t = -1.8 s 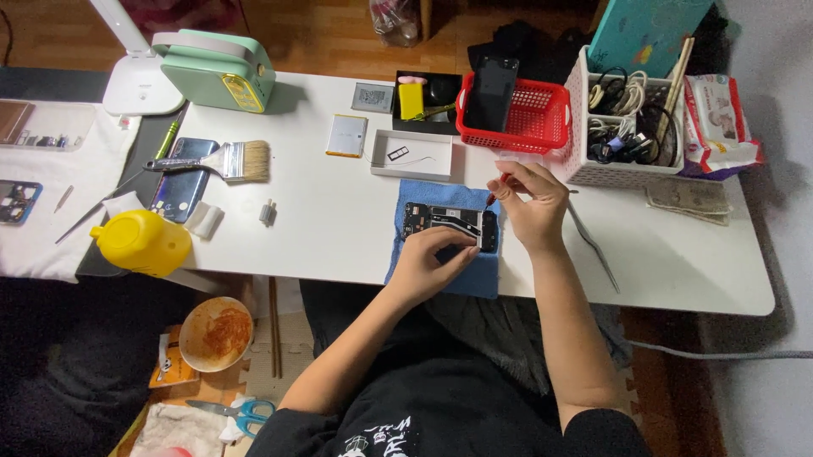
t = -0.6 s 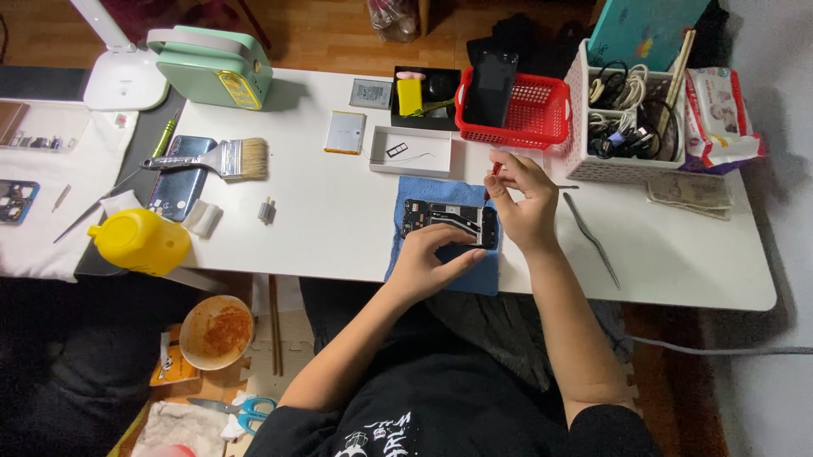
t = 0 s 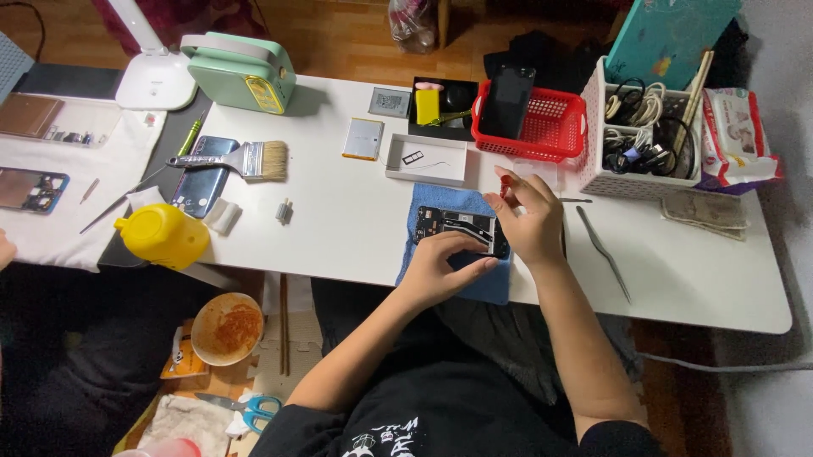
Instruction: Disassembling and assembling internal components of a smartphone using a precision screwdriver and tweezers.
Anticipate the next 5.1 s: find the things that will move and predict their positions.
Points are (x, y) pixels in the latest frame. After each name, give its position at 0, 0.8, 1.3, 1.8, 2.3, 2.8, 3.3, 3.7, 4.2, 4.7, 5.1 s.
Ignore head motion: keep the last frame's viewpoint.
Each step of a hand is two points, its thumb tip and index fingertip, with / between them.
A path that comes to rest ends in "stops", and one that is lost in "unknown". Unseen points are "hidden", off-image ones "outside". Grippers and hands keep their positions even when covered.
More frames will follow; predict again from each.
red precision screwdriver: (504, 188) (507, 194) (508, 197) (511, 187) (510, 192) (570, 176) (545, 180) stops
clear plastic screw organizer: (541, 175) (541, 175) (541, 175) (541, 175) (541, 175) (541, 175) (541, 175) (541, 175) (530, 176) stops
left hand: (495, 263)/(488, 249) (494, 264)/(487, 251) (495, 266)/(488, 252) (496, 265)/(490, 251) (497, 265)/(490, 251) (496, 266)/(491, 252) (502, 289)/(487, 286) stops
right hand: (488, 191)/(499, 173) (504, 190)/(503, 159) (512, 187)/(509, 154) (503, 183)/(504, 154) (496, 191)/(504, 161) (562, 161)/(589, 165) (541, 171)/(558, 170) (547, 169)/(560, 167) (550, 166)/(562, 165) (551, 168)/(557, 165) (567, 164)/(579, 151)

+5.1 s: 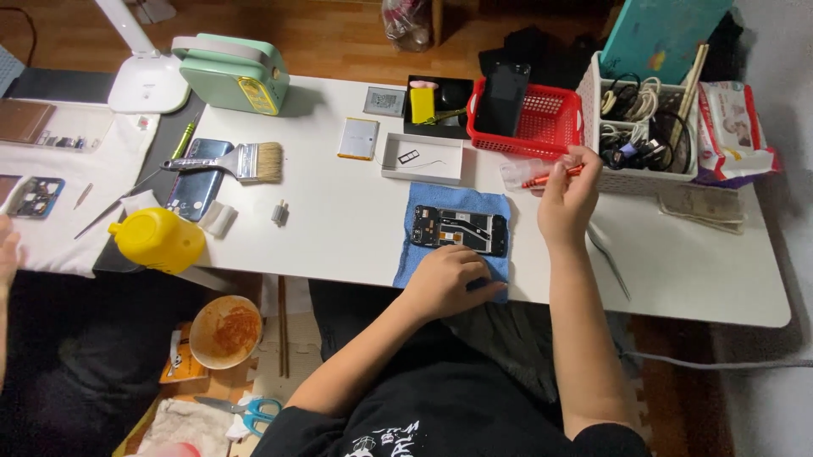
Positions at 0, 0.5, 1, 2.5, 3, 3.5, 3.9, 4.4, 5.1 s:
red precision screwdriver: (547, 178) (526, 187) (517, 195) (521, 196) (520, 196) (519, 195) (499, 204) stops
left hand: (498, 287)/(486, 282) (498, 286)/(484, 282) (476, 265)/(447, 199) (363, 306)/(351, 280) (374, 244)/(272, 212) (404, 257)/(329, 203) (405, 244)/(379, 221) (400, 245)/(383, 232) (393, 248)/(390, 246)
right hand: (564, 161)/(575, 148) (516, 185)/(512, 166) (507, 195)/(507, 194) (512, 195)/(509, 176) (509, 200)/(507, 178) (510, 200)/(507, 178) (490, 207)/(482, 185) stops

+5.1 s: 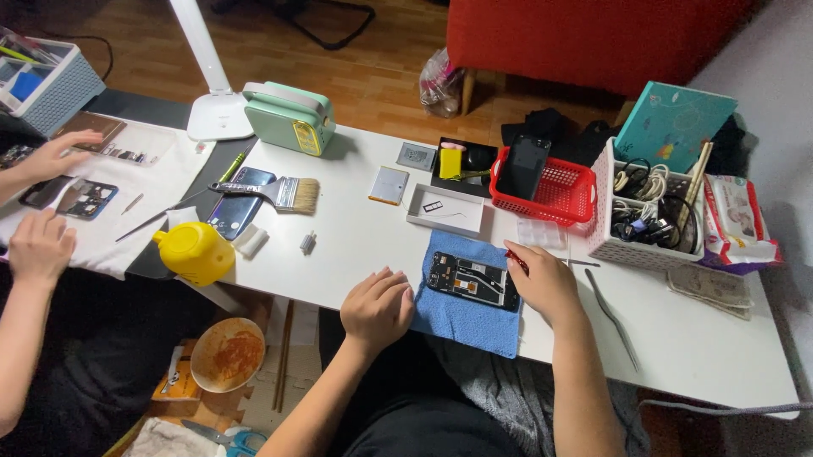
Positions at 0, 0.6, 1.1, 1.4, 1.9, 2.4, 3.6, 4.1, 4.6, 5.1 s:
red precision screwdriver: (517, 260) (517, 260) (518, 260) (518, 261) (518, 260) (520, 260) (494, 293) (529, 305) (524, 290) (525, 268)
thin antenna cable: (451, 215) (451, 215) (451, 215) (451, 215) (451, 215) hidden hidden (472, 279) (478, 278) (479, 267)
left hand: (413, 290)/(410, 288) (412, 289)/(409, 290) (414, 289)/(409, 291) (411, 263)/(406, 240) (408, 224)/(413, 221) (403, 216)/(409, 210) (460, 264)/(449, 251) (428, 267)/(434, 259) (440, 275)/(445, 274) (449, 264)/(451, 267)
right hand: (510, 260)/(505, 244) (510, 260)/(506, 245) (512, 260)/(506, 246) (512, 260)/(507, 246) (512, 259)/(505, 246) (513, 259)/(506, 246) (474, 280)/(470, 278) (512, 299)/(509, 301) (507, 291)/(506, 281) (508, 270)/(510, 273)

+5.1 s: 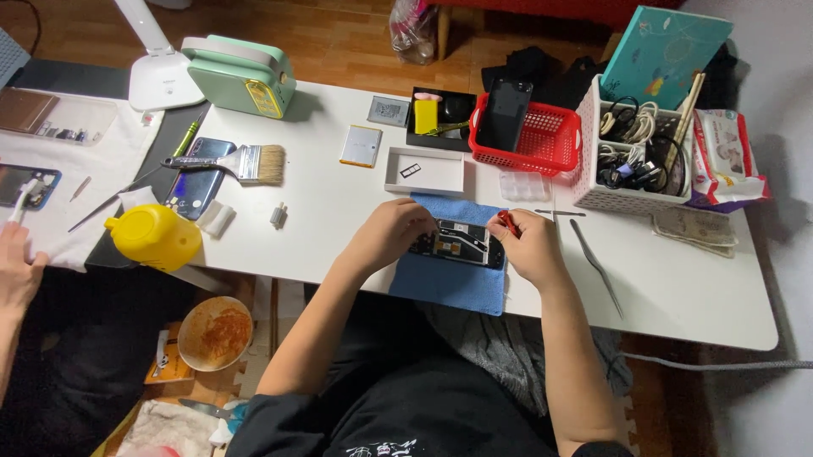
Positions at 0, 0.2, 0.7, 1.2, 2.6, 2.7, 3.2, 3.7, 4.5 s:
silver phone battery with orange edge: (361, 146) (361, 146) (361, 146) (361, 146) (360, 181) (354, 185) (418, 196) (460, 231) (467, 243)
left hand: (428, 225)/(431, 228) (428, 224)/(428, 224) (435, 234)/(433, 230) (427, 243)/(429, 236) (362, 204)/(330, 172) (346, 212)/(335, 181) (405, 201)/(409, 187) (459, 218)/(464, 207) (461, 235)/(462, 228)

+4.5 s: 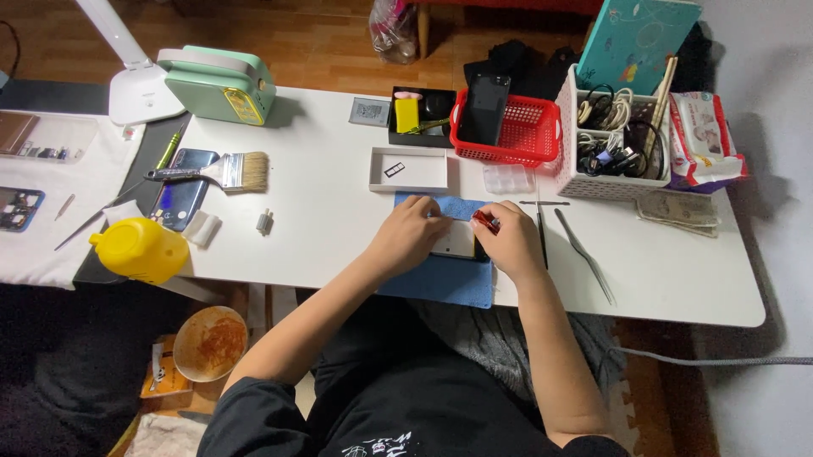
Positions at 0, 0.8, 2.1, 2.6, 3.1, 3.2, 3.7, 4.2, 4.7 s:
red precision screwdriver: (485, 222) (472, 215) (479, 220) (478, 221) (477, 220) (478, 221) (475, 221) (467, 219) (416, 191)
left hand: (446, 231)/(447, 224) (458, 264)/(449, 224) (440, 285)/(427, 253) (435, 296)/(421, 258) (423, 289)/(411, 256) (422, 284)/(411, 252) (443, 282)/(435, 248) (445, 258)/(437, 231) (399, 187)/(402, 182)

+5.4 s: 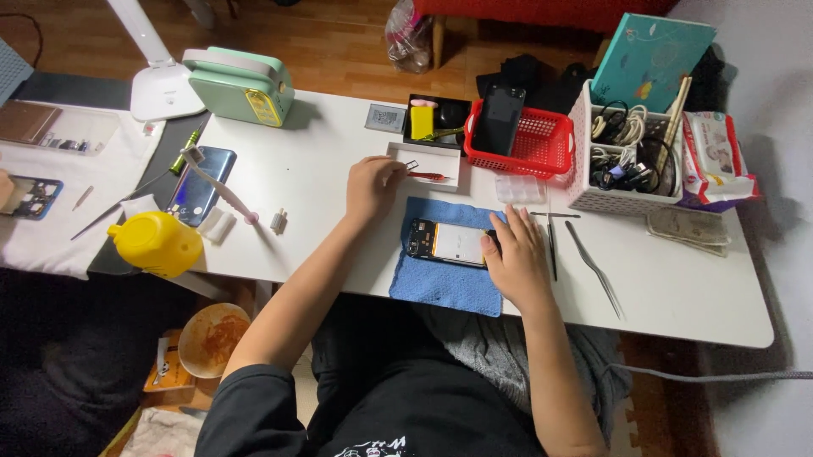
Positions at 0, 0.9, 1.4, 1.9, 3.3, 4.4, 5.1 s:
opened black smartphone: (451, 244) (451, 244) (451, 244) (447, 254) (450, 236) (463, 227) (436, 218)
black phone back cover: (498, 121) (503, 115) (444, 237) (448, 247) (450, 232) (463, 224) (436, 215)
left hand: (404, 170)/(406, 167) (400, 172)/(402, 165) (422, 247)/(412, 196) (421, 273)/(427, 228) (423, 243)/(430, 220) (446, 221)/(457, 215) (446, 216)/(434, 216)
right hand: (482, 235)/(490, 215) (504, 137)/(529, 119) (461, 242)/(458, 242) (462, 268)/(461, 265) (481, 250)/(471, 227) (484, 228)/(483, 219) (452, 216)/(444, 208)

